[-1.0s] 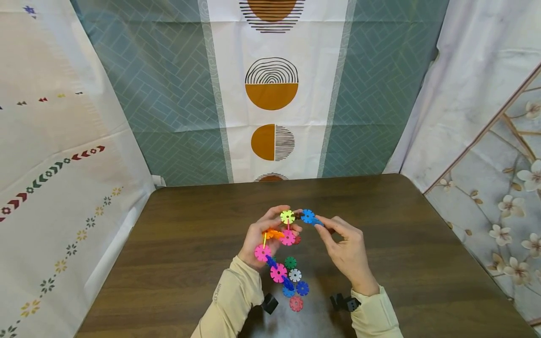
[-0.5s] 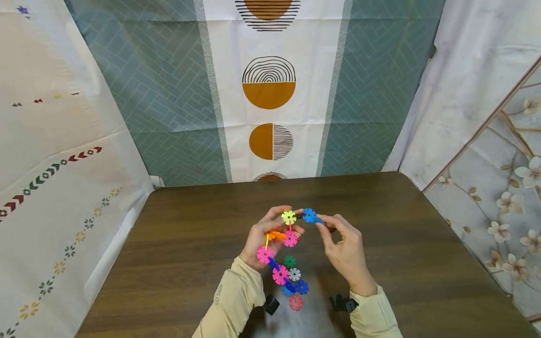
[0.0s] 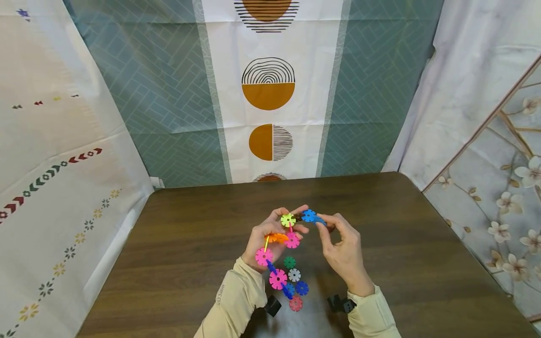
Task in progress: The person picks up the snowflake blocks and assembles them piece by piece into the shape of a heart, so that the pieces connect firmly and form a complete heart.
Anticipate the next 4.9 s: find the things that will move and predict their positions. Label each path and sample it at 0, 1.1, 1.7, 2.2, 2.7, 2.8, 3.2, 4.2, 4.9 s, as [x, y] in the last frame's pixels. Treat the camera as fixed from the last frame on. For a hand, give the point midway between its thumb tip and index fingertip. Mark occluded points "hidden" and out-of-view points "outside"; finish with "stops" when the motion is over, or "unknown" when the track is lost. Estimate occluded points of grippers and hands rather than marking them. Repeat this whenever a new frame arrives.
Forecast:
left hand: [282, 222] [285, 226] [287, 224] [285, 208] [292, 214] [294, 217] [299, 224] [288, 216] [285, 212]
right hand: [314, 223] [313, 221] [315, 221] [319, 219] [315, 219] [312, 220] [307, 225] [301, 240] [287, 266]

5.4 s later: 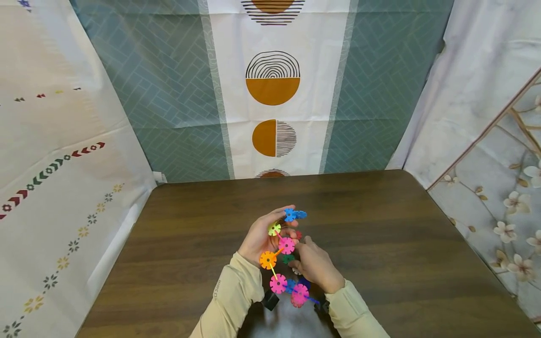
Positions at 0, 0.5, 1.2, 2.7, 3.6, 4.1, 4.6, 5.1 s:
multicolored snowflake block chain: [287, 246] [286, 245] [285, 246] [288, 250] [293, 253] [291, 242] [292, 225] [275, 225]
green snowflake block: [287, 259] [288, 259] [306, 227] [312, 217] [317, 220] [320, 221] [323, 218] [308, 225]
left hand: [287, 210] [287, 209] [285, 208] [292, 213] [299, 216] [286, 208] [281, 211] [294, 208]
right hand: [289, 262] [291, 263] [305, 225] [312, 215] [317, 217] [319, 218] [324, 215] [311, 224]

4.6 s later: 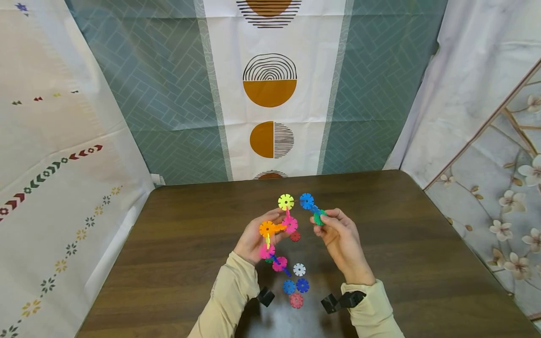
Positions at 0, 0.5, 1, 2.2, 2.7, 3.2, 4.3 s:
multicolored snowflake block chain: [289, 225] [273, 226] [270, 227] [261, 223] [260, 224] [262, 226] [263, 227]
green snowflake block: [319, 218] [304, 225] [298, 229] [289, 221] stops
white snowflake block: [299, 269] [299, 269] [299, 269] [299, 265] [295, 245] [296, 231] [297, 229]
left hand: [279, 212] [291, 209] [289, 207] [283, 206] [281, 208] [283, 208] [284, 212]
right hand: [321, 215] [308, 225] [300, 228] [294, 265] [294, 246] [295, 235] [295, 234]

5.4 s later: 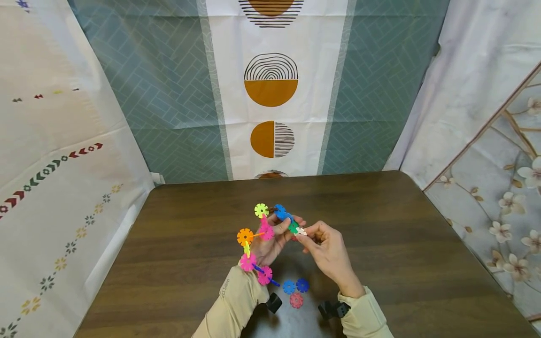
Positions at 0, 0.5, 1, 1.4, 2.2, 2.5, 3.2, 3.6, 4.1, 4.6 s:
multicolored snowflake block chain: [266, 232] [271, 216] [264, 219] [261, 217] [260, 217] [260, 218] [263, 219] stops
green snowflake block: [293, 227] [298, 216] [292, 218] [288, 217] [286, 216] [287, 218] stops
white snowflake block: [301, 232] [305, 223] [299, 225] [294, 224] [294, 223] [294, 224] [296, 226] stops
dark blue snowflake block: [303, 285] [303, 285] [303, 285] [303, 285] [301, 283] [299, 281] [300, 243] [301, 241] stops
left hand: [289, 218] [295, 222] [294, 227] [288, 224] [287, 225] [288, 227] [289, 228] stops
right hand: [297, 237] [301, 230] [297, 233] [293, 249] [295, 284] [295, 282] [298, 243] [300, 240] [302, 236] [300, 235]

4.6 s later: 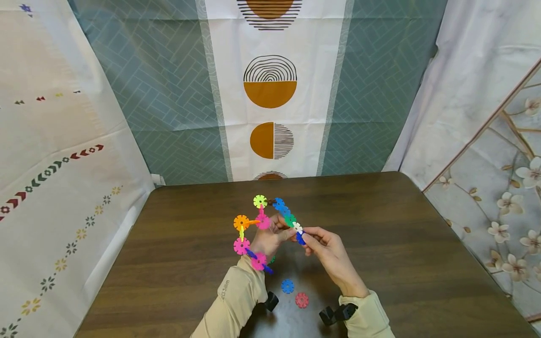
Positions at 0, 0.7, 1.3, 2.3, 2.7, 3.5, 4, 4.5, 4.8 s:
multicolored snowflake block chain: [264, 223] [270, 212] [279, 201] [274, 202] stops
green snowflake block: [290, 220] [299, 214] [306, 208] [298, 216] [297, 213] stops
white snowflake block: [298, 228] [304, 224] [310, 218] [299, 225] [297, 222] stops
dark blue snowflake block: [301, 238] [306, 234] [311, 228] [298, 234] [296, 231] [295, 229] stops
red snowflake block: [302, 300] [302, 300] [302, 300] [302, 300] [302, 300] [299, 291] [282, 248] [280, 242] [280, 241]
left hand: [291, 229] [290, 221] [258, 204] [259, 212] stops
right hand: [299, 236] [305, 233] [309, 229] [298, 236] [292, 272] [297, 294] [280, 250] [280, 245] [279, 243]

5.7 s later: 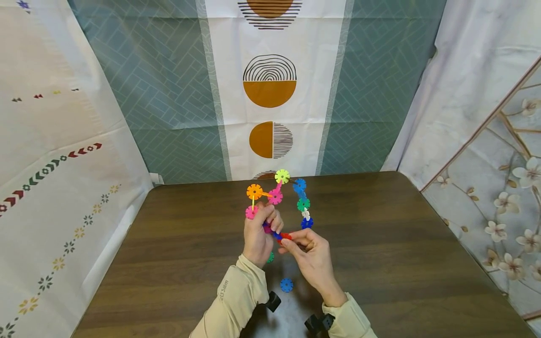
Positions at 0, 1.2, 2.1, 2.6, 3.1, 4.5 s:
multicolored snowflake block chain: [275, 197] [266, 193] [263, 193] [260, 192] stops
green snowflake block: [303, 205] [292, 203] [290, 202] [288, 202] [287, 202] [288, 197]
white snowflake block: [306, 214] [294, 214] [292, 213] [290, 213] [289, 212] [292, 206]
dark blue snowflake block: [307, 223] [294, 223] [293, 223] [291, 222] [290, 222] [294, 216]
red snowflake block: [286, 237] [276, 233] [274, 234] [272, 233] [272, 233] [277, 233]
light blue snowflake block: [287, 284] [287, 284] [284, 285] [278, 255] [282, 239] [284, 236]
left hand: [265, 213] [259, 210] [256, 209] [253, 209] [253, 209] [257, 215]
right hand: [283, 241] [279, 255] [282, 290] [276, 261] [281, 245] [281, 242]

